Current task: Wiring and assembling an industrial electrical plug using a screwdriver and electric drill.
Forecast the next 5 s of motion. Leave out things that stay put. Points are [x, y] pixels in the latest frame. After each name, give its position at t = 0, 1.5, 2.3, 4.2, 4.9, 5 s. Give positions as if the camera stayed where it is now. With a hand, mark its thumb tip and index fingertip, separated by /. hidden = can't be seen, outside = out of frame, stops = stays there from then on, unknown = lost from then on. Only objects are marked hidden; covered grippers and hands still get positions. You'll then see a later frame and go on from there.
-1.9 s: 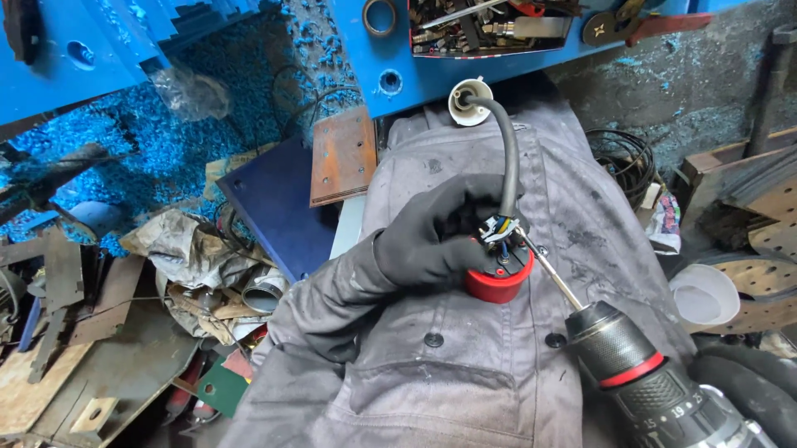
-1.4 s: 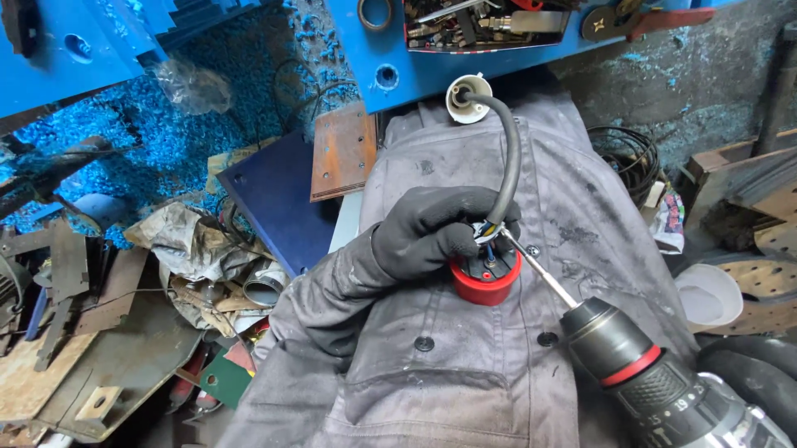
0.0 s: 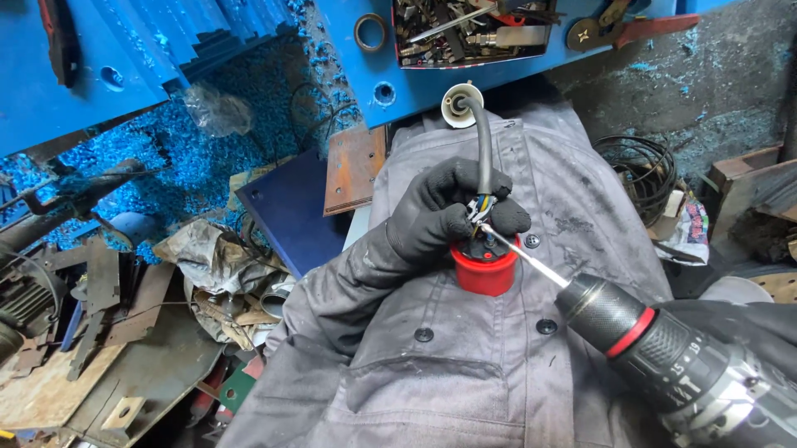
red industrial plug with cable: [484, 265] [477, 278] [480, 283] hidden [292, 274] [272, 244]
cordless drill: [666, 356] [648, 362] [635, 368] outside stops
left hand: [464, 218]/[495, 191] [458, 215]/[504, 192] [464, 236]/[500, 196] unknown
right hand: [581, 291]/[572, 291] [576, 279]/[573, 273] [609, 310]/[602, 295] [710, 56]/outside [413, 242]/[407, 227] [398, 255]/[391, 238]

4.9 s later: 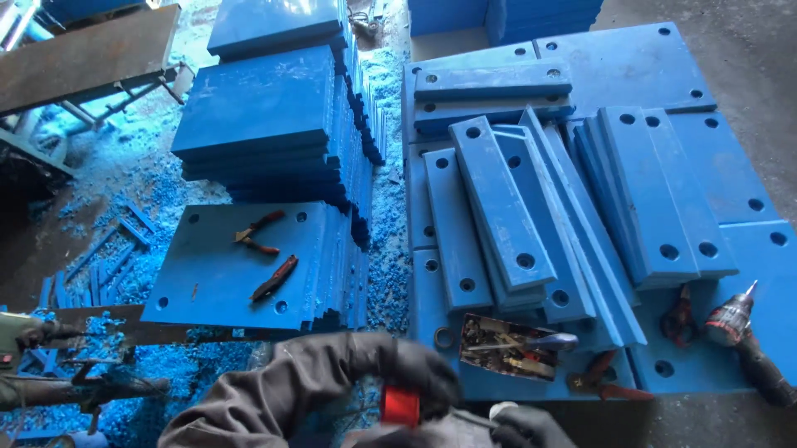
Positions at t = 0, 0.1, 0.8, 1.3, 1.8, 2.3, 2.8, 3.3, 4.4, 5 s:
red industrial plug with cable: [401, 406] [404, 371] [419, 272] [426, 274] [383, 254] [499, 226] [498, 227] [505, 226] [539, 235] [557, 233]
yellow tape roll: [443, 339] [445, 339] [457, 344] [466, 347] [449, 315] [498, 317] [499, 319] [504, 324] [551, 362] [541, 353]
left hand: [447, 390]/[449, 391] [435, 349]/[453, 350] [454, 393]/[464, 395] [421, 331]/[441, 342] [394, 305]/[406, 308] [516, 300]/[515, 291] [541, 298]/[539, 293] [535, 302]/[533, 295] [578, 332]/[555, 298] [589, 320]/[564, 292]
right hand: [503, 425]/[499, 413] [499, 413]/[492, 404] [477, 374]/[470, 367] [478, 348]/[479, 334] [453, 310]/[452, 302] [543, 310]/[518, 300] [570, 321]/[554, 306] [574, 326]/[563, 311] [595, 309]/[567, 302] [583, 308]/[556, 315]

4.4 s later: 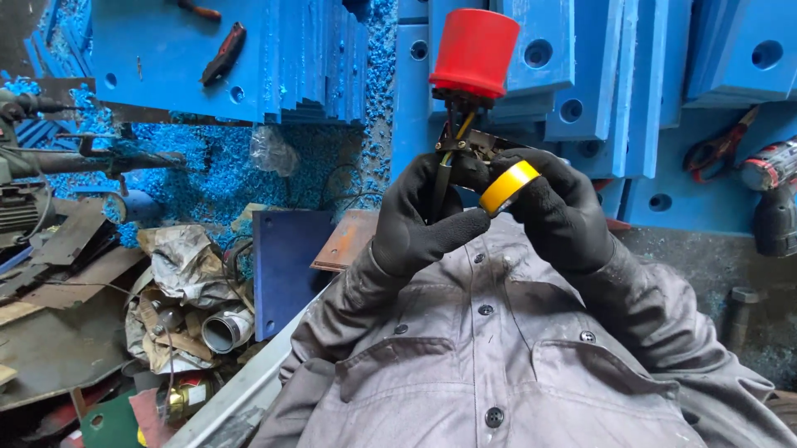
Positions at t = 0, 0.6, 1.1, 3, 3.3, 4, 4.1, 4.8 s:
red industrial plug with cable: [473, 56] [505, 53] [503, 60] [482, 107] [328, 125] [116, 213] [119, 219] [235, 111]
yellow tape roll: [508, 188] [508, 173] [502, 184] [490, 177] [370, 181] [146, 229] [142, 232] [244, 168]
red and black utility knife: [224, 53] [224, 53] [224, 53] [224, 53] [225, 74] [228, 118] [228, 124] [365, 240]
left hand: [484, 222]/[473, 166] [502, 211]/[489, 158] [509, 212]/[488, 178] [483, 196]/[476, 197] [372, 196]/[361, 198] [143, 241]/[148, 249] [139, 239]/[143, 245] [243, 192]/[234, 181]
right hand: [530, 181]/[505, 161] [524, 170]/[490, 171] [544, 184]/[544, 168] unknown

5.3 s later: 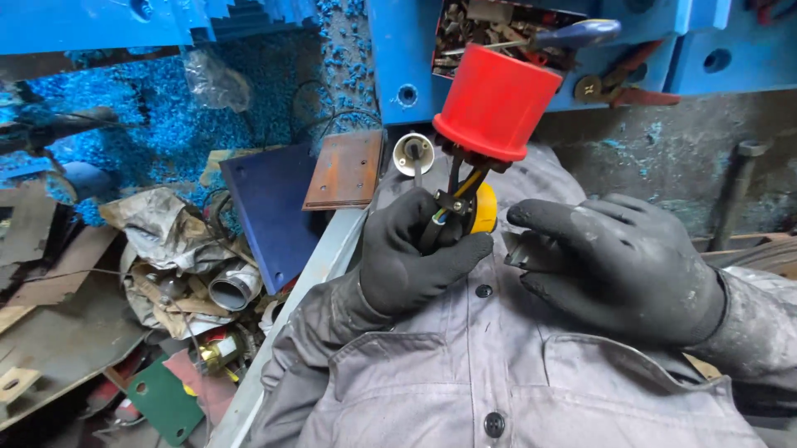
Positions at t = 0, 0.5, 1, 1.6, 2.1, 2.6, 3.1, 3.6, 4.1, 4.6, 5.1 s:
red industrial plug with cable: [496, 105] [504, 114] [521, 124] [504, 118] [520, 127] [526, 133] [525, 125] [532, 133] [537, 140] [530, 135] [523, 138]
yellow tape roll: [481, 209] [482, 221] [488, 224] [481, 227] [485, 228] [484, 231] [487, 230] [482, 233] [475, 245] [479, 238] [469, 235]
red and black utility knife: [528, 255] [536, 263] [541, 256] [529, 262] [522, 263] [518, 266] [521, 268] [511, 266] [502, 268] [517, 260] [537, 253]
left hand: [481, 247]/[467, 224] [482, 260]/[450, 245] [487, 266]/[459, 250] [481, 263]/[450, 251] [483, 264]/[456, 253] [487, 270]/[468, 247] [485, 263]/[457, 250] [481, 268]/[462, 245] [481, 274]/[465, 247] [477, 273]/[471, 234] [467, 268]/[449, 247]
right hand: [526, 284]/[525, 209] [524, 292]/[516, 217] [529, 291]/[516, 221] [530, 286]/[516, 226] [525, 293]/[515, 228] [524, 293]/[512, 238] [533, 286]/[523, 232] [522, 296]/[510, 231] [514, 300]/[504, 248] [526, 279]/[513, 228] [548, 279]/[528, 209]

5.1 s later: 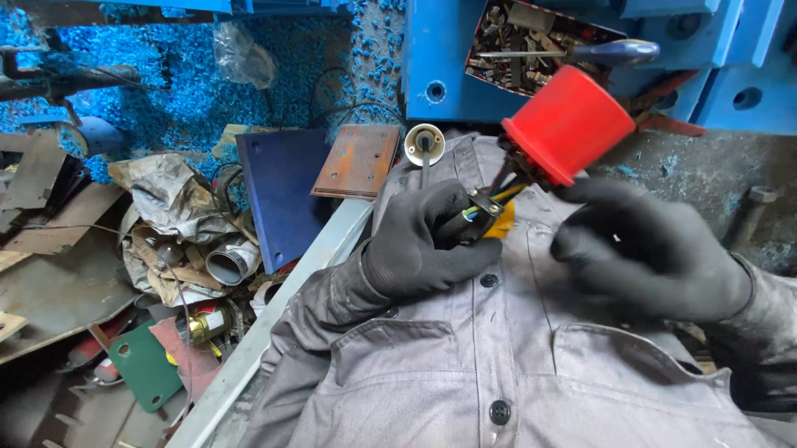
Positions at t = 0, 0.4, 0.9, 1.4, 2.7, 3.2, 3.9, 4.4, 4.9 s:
red industrial plug with cable: [569, 126] [563, 120] [605, 131] [686, 117] hidden hidden outside outside [680, 10]
yellow tape roll: [499, 220] [501, 221] [518, 235] [587, 220] hidden hidden [628, 142] [597, 159] [572, 160]
red and black utility knife: [567, 246] [534, 254] [541, 256] [604, 243] outside outside stops
left hand: [494, 253]/[477, 231] [499, 251]/[484, 224] [518, 255]/[505, 229] [566, 249]/[547, 223] unknown
right hand: [576, 273]/[562, 201] [543, 284]/[529, 216] [552, 291]/[545, 231] [635, 266]/[631, 203] outside [699, 103]/[686, 33] [622, 197]/[641, 146] [615, 203]/[613, 167] [562, 217]/[582, 168]

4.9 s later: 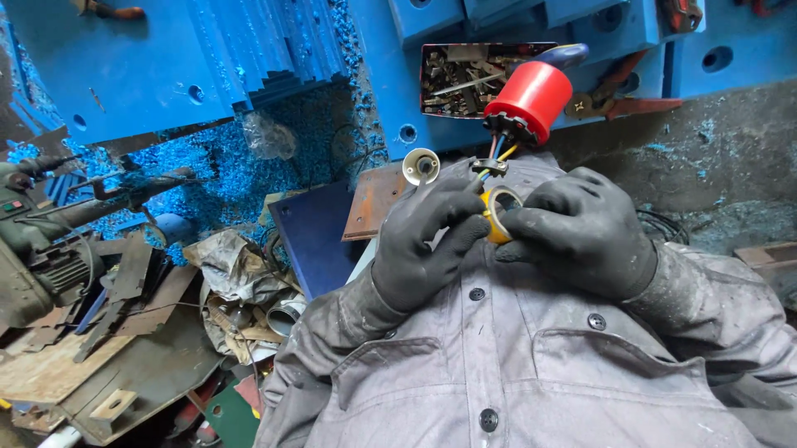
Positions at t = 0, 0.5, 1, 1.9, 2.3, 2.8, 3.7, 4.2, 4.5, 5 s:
red industrial plug with cable: [528, 102] [540, 127] [531, 123] [547, 111] [561, 135] [636, 162] [676, 300] [674, 207] [673, 151] [691, 267]
yellow tape roll: [501, 215] [491, 222] [497, 220] [496, 219] [494, 219] [485, 194] [553, 229] [559, 265] [543, 259] [515, 190]
left hand: [486, 226]/[477, 204] [452, 206]/[454, 187] [481, 221]/[472, 202] [481, 213]/[475, 189] [484, 206]/[474, 189] [528, 243]/[518, 229] [524, 310]/[507, 285] [513, 241]/[507, 224] [505, 207]/[497, 197] [527, 293]/[515, 284]
right hand: [505, 263]/[508, 221] [508, 247]/[503, 220] [506, 246]/[503, 219] [509, 253]/[508, 226] [500, 256]/[497, 226] [513, 223]/[505, 186] [653, 252]/[568, 236] [607, 357]/[579, 307] [551, 322]/[550, 266] [554, 205]/[533, 174]

